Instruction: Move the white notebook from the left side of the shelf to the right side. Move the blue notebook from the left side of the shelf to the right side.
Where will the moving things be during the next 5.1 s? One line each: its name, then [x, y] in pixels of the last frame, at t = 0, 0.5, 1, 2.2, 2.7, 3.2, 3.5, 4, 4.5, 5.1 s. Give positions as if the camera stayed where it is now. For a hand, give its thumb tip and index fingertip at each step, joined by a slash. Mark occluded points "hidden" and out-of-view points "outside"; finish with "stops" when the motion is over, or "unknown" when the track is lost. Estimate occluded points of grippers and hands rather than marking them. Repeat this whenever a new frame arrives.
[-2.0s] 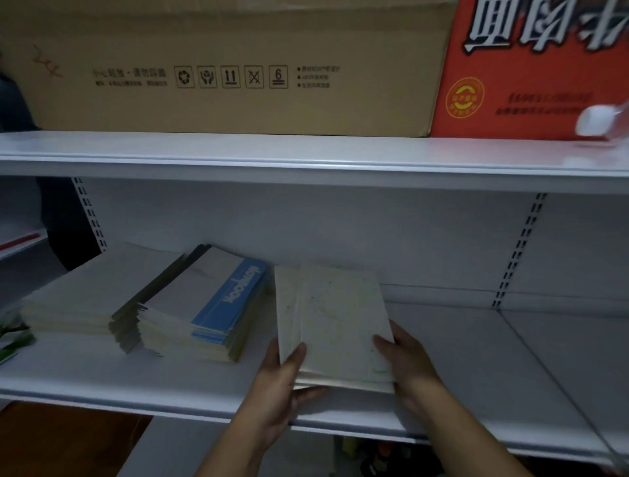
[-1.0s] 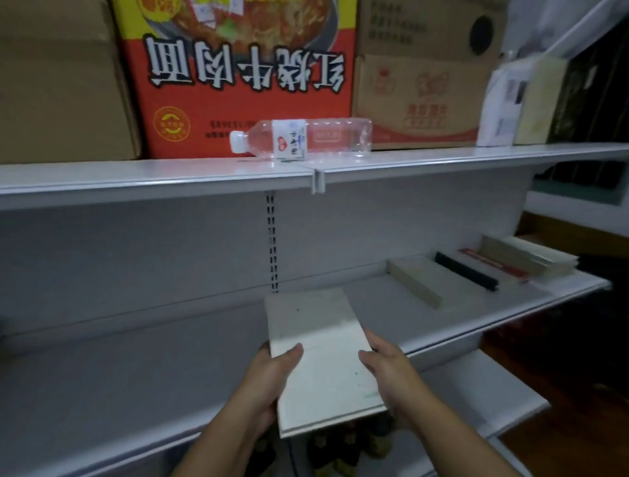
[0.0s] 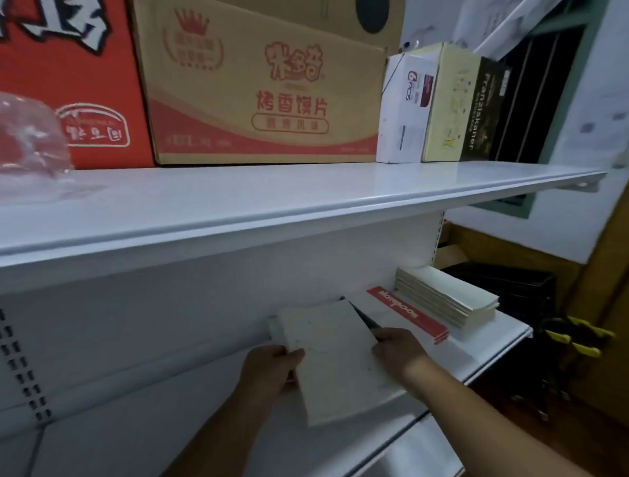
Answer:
stack of white notebooks: [336, 359] [331, 348] [338, 345] hidden hidden hidden hidden hidden hidden hidden
left hand: [302, 354]/[302, 356] [297, 346]/[302, 352] [299, 334]/[273, 331] unknown
right hand: [380, 351]/[358, 340] [361, 336]/[349, 329] [358, 338]/[352, 339] unknown

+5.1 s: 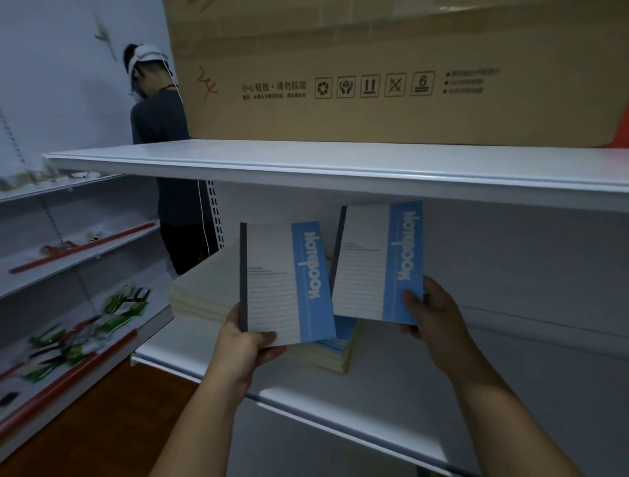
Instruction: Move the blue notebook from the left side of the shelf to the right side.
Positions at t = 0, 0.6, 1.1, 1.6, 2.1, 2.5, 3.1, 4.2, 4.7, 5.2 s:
bunch of blue-striped notebooks: [287, 283] [306, 293] [280, 299] [273, 291] [245, 278] [283, 287] [413, 331] outside outside outside
left hand: [275, 336]/[261, 296] [295, 338]/[276, 305] [270, 343]/[257, 308] [262, 332]/[249, 300] [229, 322]/[221, 294] [273, 323]/[262, 290] [397, 372]/[388, 331] outside outside outside
right hand: [403, 289]/[398, 277] [340, 321]/[333, 313] [350, 323]/[359, 344] [403, 324]/[393, 321] [354, 321]/[350, 338] [451, 305]/[441, 309] [460, 365]/[448, 359] outside outside outside

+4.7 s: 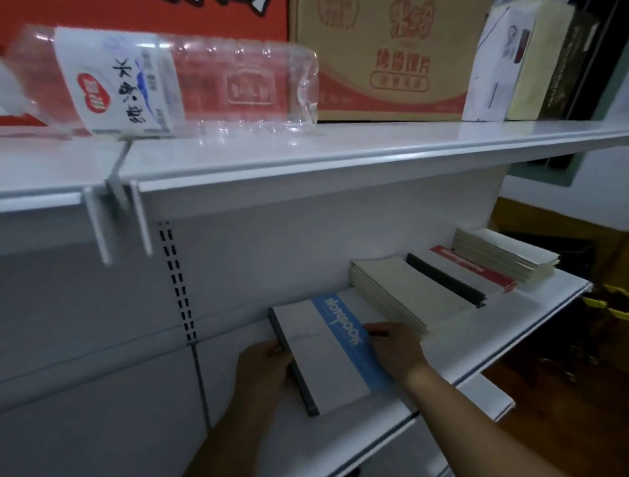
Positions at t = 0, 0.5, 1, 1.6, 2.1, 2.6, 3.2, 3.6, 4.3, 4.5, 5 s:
bunch of blue-striped notebooks: [329, 350] [319, 339] [321, 339] [317, 329] stops
left hand: [296, 356]/[302, 351] [285, 348]/[283, 354] [294, 353]/[297, 356] [244, 397]/[222, 343] outside unknown
right hand: [373, 336]/[361, 330] [357, 328]/[348, 324] [356, 337]/[349, 335] [301, 354]/[295, 324] outside outside outside outside unknown

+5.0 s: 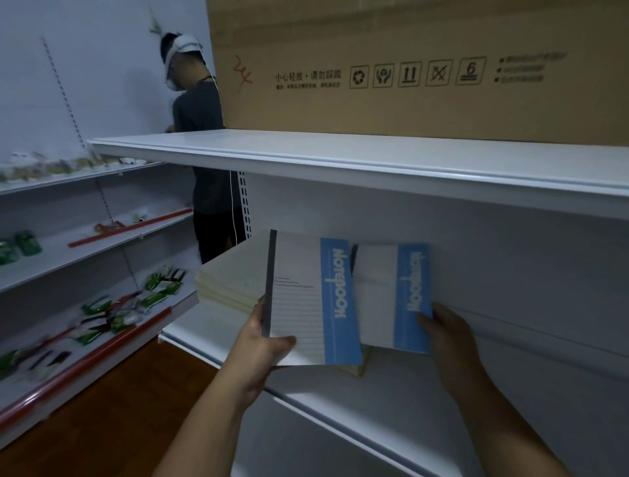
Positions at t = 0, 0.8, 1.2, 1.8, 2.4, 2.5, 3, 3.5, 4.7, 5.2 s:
bunch of blue-striped notebooks: [312, 299] [310, 304] [295, 297] [319, 290] [467, 375] [512, 415] outside outside outside outside
left hand: [295, 341]/[286, 294] [291, 344]/[285, 304] [278, 335]/[270, 298] [306, 317]/[296, 286] [439, 386]/[441, 370] [470, 404]/[472, 386] outside outside outside outside
right hand: [414, 315]/[410, 307] [363, 308]/[376, 307] [385, 320]/[386, 324] [435, 305]/[430, 286] [528, 417]/[509, 388] [579, 456]/[554, 421] outside outside outside outside

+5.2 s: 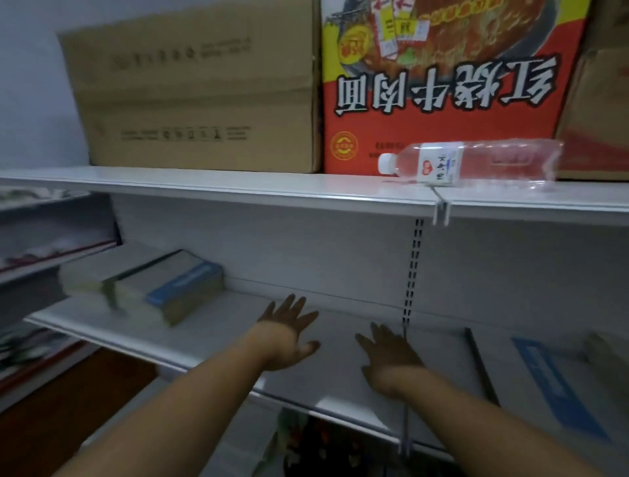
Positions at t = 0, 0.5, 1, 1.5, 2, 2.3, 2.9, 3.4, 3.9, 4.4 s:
bunch of blue-striped notebooks: [172, 277] [172, 277] [172, 277] [185, 283] [184, 276] [158, 274] [155, 283] [148, 283] [148, 287] [128, 288]
left hand: [319, 341]/[317, 305] [170, 334]/[174, 304] [143, 302]/[146, 278] [136, 285]/[140, 267] [136, 267]/[146, 257] [116, 284]/[115, 260] [118, 292]/[117, 267] [108, 294]/[106, 269] [104, 293]/[101, 274] [85, 295]/[88, 277]
right hand: [362, 360]/[356, 325] [198, 368]/[205, 341] [185, 305]/[194, 303] [167, 287]/[179, 299] [165, 286]/[166, 280] [172, 276]/[186, 284] [205, 284]/[212, 281] [204, 265]/[206, 254] [150, 281]/[149, 285] [189, 288]/[186, 290]

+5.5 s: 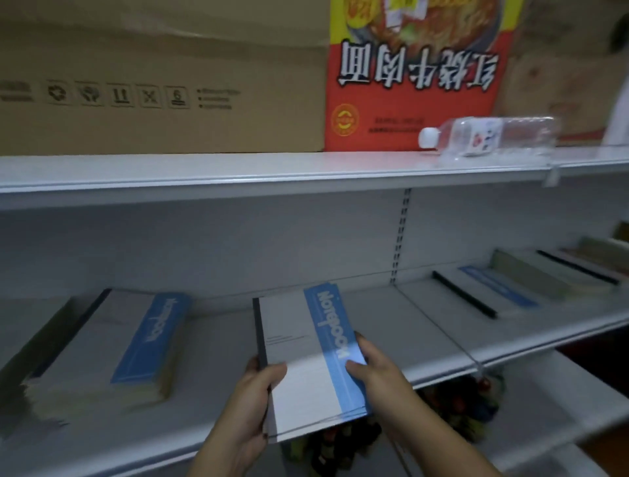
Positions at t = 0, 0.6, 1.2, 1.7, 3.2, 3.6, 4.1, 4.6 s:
bunch of blue-striped notebooks: [311, 360] [571, 330] [521, 284] [509, 283] [531, 290] hidden hidden hidden
blue-striped notebook: [113, 337] [113, 337] [113, 337] [113, 337] [113, 337] [113, 337] [113, 337] [142, 331]
left hand: [288, 370]/[287, 351] [522, 330]/[516, 324] [484, 291]/[488, 294] [468, 296]/[472, 301] [384, 368]/[353, 332] [273, 431]/[245, 386] [179, 391]/[145, 356] [113, 360]/[90, 332]
right hand: [346, 361]/[334, 337] [596, 340]/[571, 329] [551, 287]/[533, 285] [521, 289]/[516, 289] [464, 300]/[448, 277] [362, 401]/[346, 398] [220, 365]/[212, 372] [153, 337]/[166, 361]

